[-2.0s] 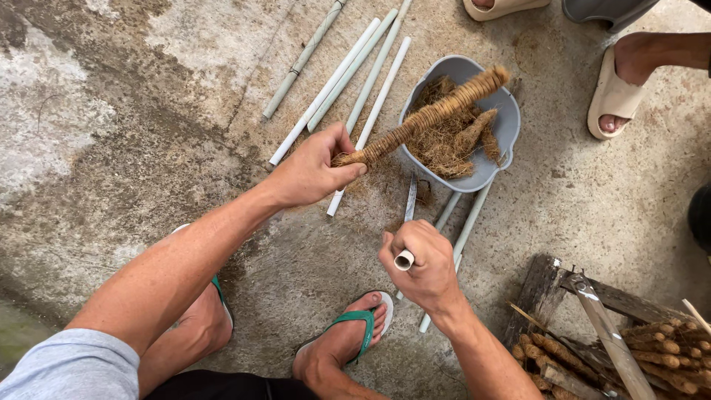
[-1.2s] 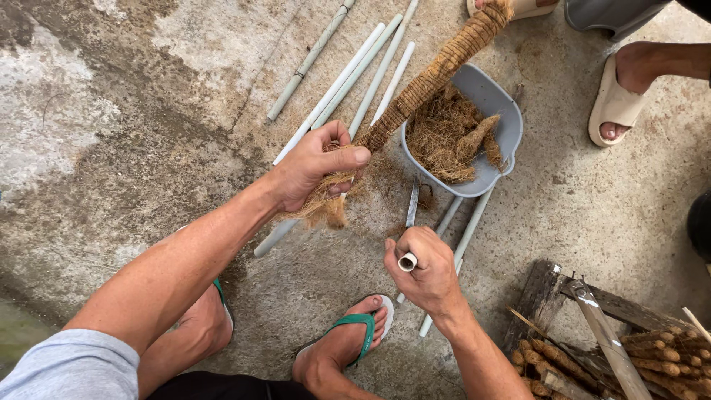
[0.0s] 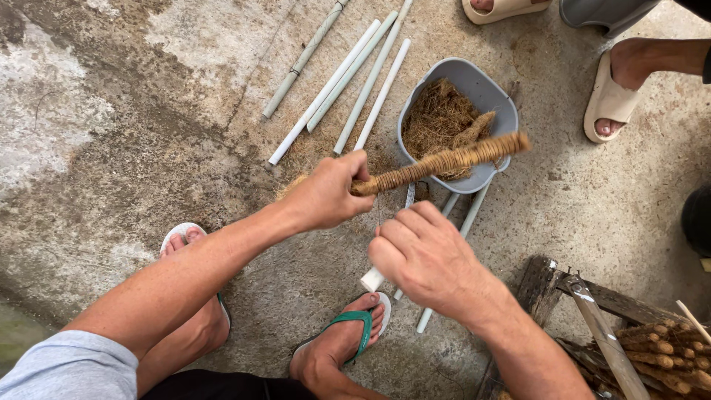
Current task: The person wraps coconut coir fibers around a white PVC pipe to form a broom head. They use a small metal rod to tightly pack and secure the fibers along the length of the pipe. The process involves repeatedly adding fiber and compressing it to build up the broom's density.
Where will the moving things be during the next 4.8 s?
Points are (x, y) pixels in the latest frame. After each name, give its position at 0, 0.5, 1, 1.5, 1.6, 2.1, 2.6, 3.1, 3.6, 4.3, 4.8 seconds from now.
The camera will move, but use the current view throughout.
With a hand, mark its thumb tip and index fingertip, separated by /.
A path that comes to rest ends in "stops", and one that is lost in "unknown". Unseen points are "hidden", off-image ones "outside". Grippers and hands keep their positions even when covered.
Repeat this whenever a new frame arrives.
coir-wrapped PVC pipe: (398, 178) (383, 243) (424, 227) (405, 150) (405, 157) (431, 180) (450, 178) (475, 156) (489, 149) (489, 149) (477, 156)
short white PVC tube: (375, 277) (422, 212) (437, 209) (426, 266) (423, 269) (439, 213) (448, 213) (469, 195) (486, 189) (490, 184) (484, 185)
left hand: (370, 201)/(358, 186) (361, 249)/(360, 232) (374, 240)/(365, 219) (373, 178)/(363, 177) (373, 176)/(364, 175) (387, 209)/(374, 194) (392, 203)/(404, 194) (388, 234)/(399, 160) (400, 204)/(397, 173) (395, 187)/(397, 176) (390, 192)/(415, 176)
right hand: (383, 258)/(392, 253) (399, 215)/(422, 205) (401, 221)/(417, 226) (402, 225)/(420, 250) (396, 227)/(415, 253) (400, 197)/(402, 180) (403, 202)/(405, 185) (421, 185)/(423, 173) (440, 170)/(436, 165) (451, 165)/(445, 163) (448, 162)/(442, 167)

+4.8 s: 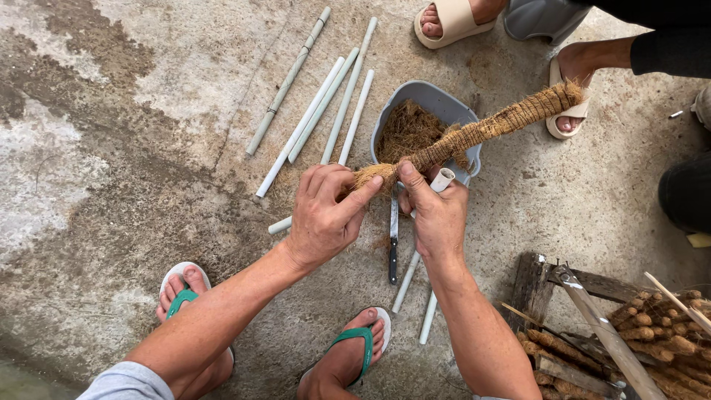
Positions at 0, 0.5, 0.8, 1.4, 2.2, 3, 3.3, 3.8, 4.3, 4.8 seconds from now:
coir-wrapped PVC pipe: (431, 156) (426, 155) (431, 154) (434, 153) (429, 157) (431, 165) (422, 151) (432, 167) (454, 192) (463, 198)
short white PVC tube: (442, 180) (434, 179) (438, 180) (440, 181) (428, 195) (434, 207) (452, 219) (441, 198) (458, 220) (465, 223)
left hand: (362, 199)/(380, 181) (382, 206)/(369, 182) (376, 194)/(369, 176) (374, 193)/(379, 166) (384, 210)/(385, 178) (375, 198)/(384, 208) (373, 188)/(383, 191) (388, 204)/(382, 181) (385, 223)/(388, 208) (386, 226)/(391, 211)
right hand: (406, 165)/(404, 170) (402, 164)/(398, 174) (405, 164)/(400, 172) (406, 165)/(402, 175) (389, 180)/(389, 177) (395, 195)/(396, 173) (414, 196)/(422, 171) (401, 184)/(401, 187) (415, 214)/(413, 192) (423, 219)/(423, 193)

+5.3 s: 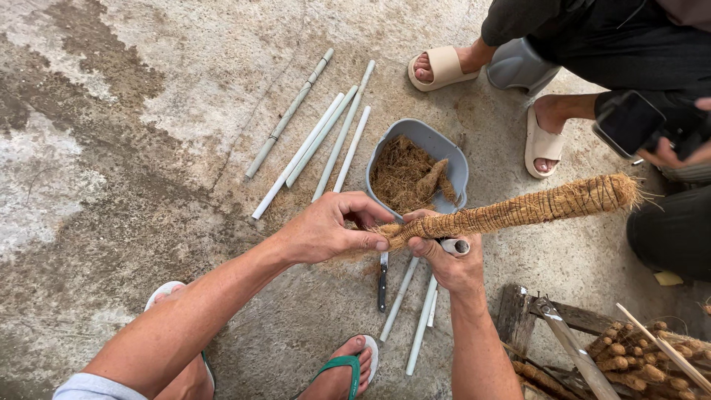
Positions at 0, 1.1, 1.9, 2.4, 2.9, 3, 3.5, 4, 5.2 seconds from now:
coir-wrapped PVC pipe: (450, 224) (422, 192) (415, 191) (410, 195) (386, 204) (375, 198) (367, 229) (374, 278) (392, 206)
short white PVC tube: (454, 247) (455, 248) (434, 253) (430, 265) (406, 289) (400, 300) (384, 311) (422, 240) (410, 264)
left hand: (385, 250)/(386, 232) (374, 218)/(371, 217) (362, 215)/(357, 216) (371, 226)/(359, 220) (367, 227)/(354, 219) (359, 218)/(346, 209) (359, 237)/(350, 235) (358, 283)/(353, 276) (360, 239)/(345, 223)
right hand: (414, 241)/(413, 219) (435, 232)/(434, 215) (408, 233)/(426, 262) (402, 246)/(423, 269) (381, 269)/(405, 287) (376, 279)/(401, 294) (384, 282)/(396, 285) (397, 240)/(423, 238) (385, 258)/(396, 275)

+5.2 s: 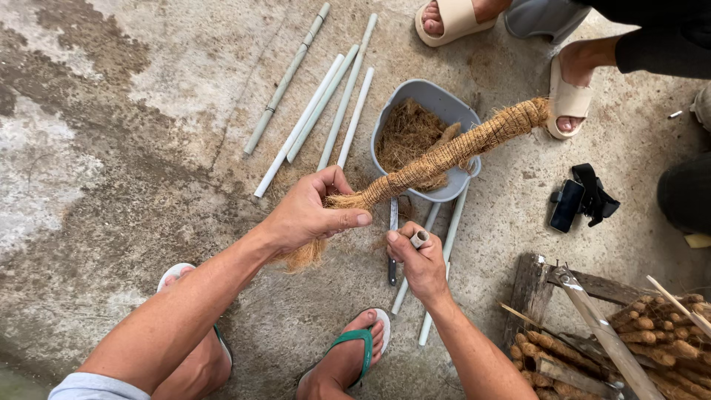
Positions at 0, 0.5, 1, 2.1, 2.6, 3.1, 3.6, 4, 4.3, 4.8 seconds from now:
coir-wrapped PVC pipe: (398, 181) (388, 172) (375, 180) (403, 276) (403, 188) (399, 184) (382, 180) (375, 186) (371, 221) (381, 276)
short white PVC tube: (419, 239) (421, 245) (384, 294) (420, 224) (417, 244) (418, 257) (387, 291) (380, 307) (381, 307) (418, 238)
left hand: (364, 218)/(347, 201) (362, 208)/(345, 194) (354, 207)/(340, 200) (364, 281)/(355, 268) (362, 219)/(353, 203) (360, 210)/(349, 208) (357, 210)/(349, 202) (353, 210)/(342, 202) (359, 236)/(351, 229) (351, 283)/(356, 272)
right hand: (392, 234)/(403, 250) (391, 238)/(408, 254) (379, 283)/(390, 282) (392, 239)/(417, 240) (388, 236)/(396, 248) (386, 243)/(405, 258) (367, 271)/(389, 283) (378, 292)/(389, 291) (382, 272)/(391, 273) (396, 242)/(417, 234)

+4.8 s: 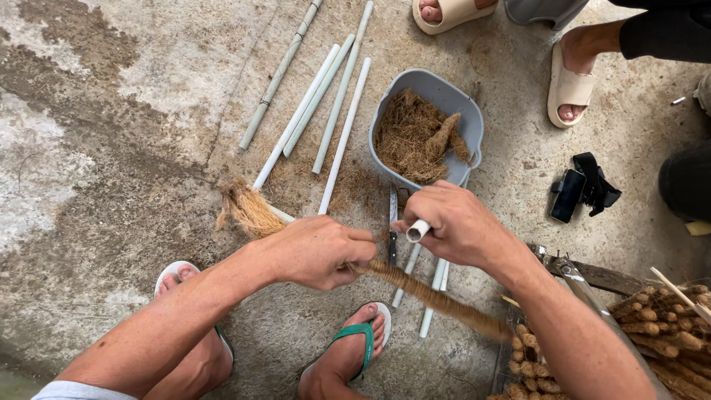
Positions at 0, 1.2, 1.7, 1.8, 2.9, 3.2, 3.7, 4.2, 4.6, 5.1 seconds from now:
coir-wrapped PVC pipe: (380, 269) (383, 185) (373, 196) (372, 203) (433, 203) (410, 170) (432, 182) (442, 175) (443, 172) (428, 161)
short white PVC tube: (418, 230) (392, 276) (369, 306) (365, 310) (440, 224) (430, 277) (440, 217) (441, 216) (443, 215) (452, 221)
left hand: (350, 275)/(355, 265) (361, 210)/(354, 204) (355, 212)/(337, 213) (357, 218)/(340, 218) (359, 235)/(342, 225) (365, 212)/(351, 202) (379, 222)/(365, 209) (374, 221)/(374, 214) (368, 210)/(380, 219) (363, 208)/(365, 230)
right hand: (396, 234)/(417, 227) (365, 260)/(390, 273) (371, 294)/(379, 288) (371, 294)/(380, 289) (398, 228)/(415, 237) (393, 234)/(414, 262) (394, 206)/(394, 189) (394, 210)/(392, 196) (395, 218)/(390, 197) (428, 212)/(419, 196)

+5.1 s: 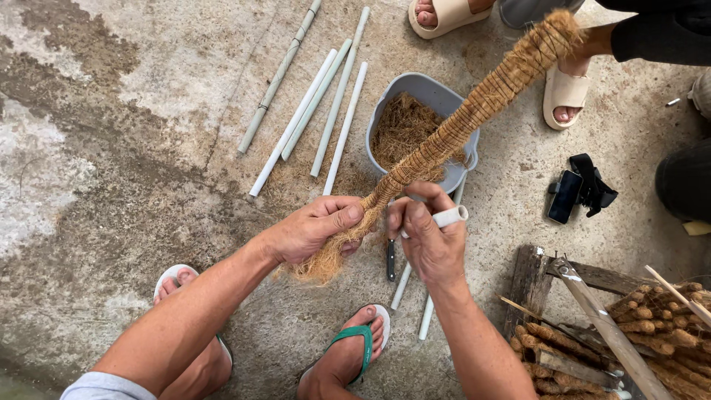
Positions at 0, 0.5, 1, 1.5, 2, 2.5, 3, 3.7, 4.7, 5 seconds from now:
coir-wrapped PVC pipe: (420, 161) (416, 155) (442, 188) (476, 176) (489, 177) (493, 178) (500, 178) (507, 184) (458, 176) (450, 178)
short white PVC tube: (444, 219) (446, 234) (436, 234) (467, 222) (485, 222) (497, 212) (494, 215) (496, 221) (456, 219) (453, 217)
left hand: (357, 208)/(360, 230) (374, 206)/(385, 206) (385, 228)/(380, 204) (345, 191)/(358, 175) (335, 248)/(377, 214) (334, 203)/(340, 188) (317, 191)/(320, 177) (283, 183)/(277, 178) (358, 241)/(366, 219) (378, 245)/(374, 217)
right hand: (420, 210)/(412, 195) (423, 214)/(412, 212) (398, 216)/(396, 205) (425, 212)/(422, 195) (448, 218)/(440, 201) (478, 195)/(464, 184) (476, 198)/(465, 186) (477, 204)/(467, 191) (421, 209)/(416, 204) (417, 208)/(412, 200)

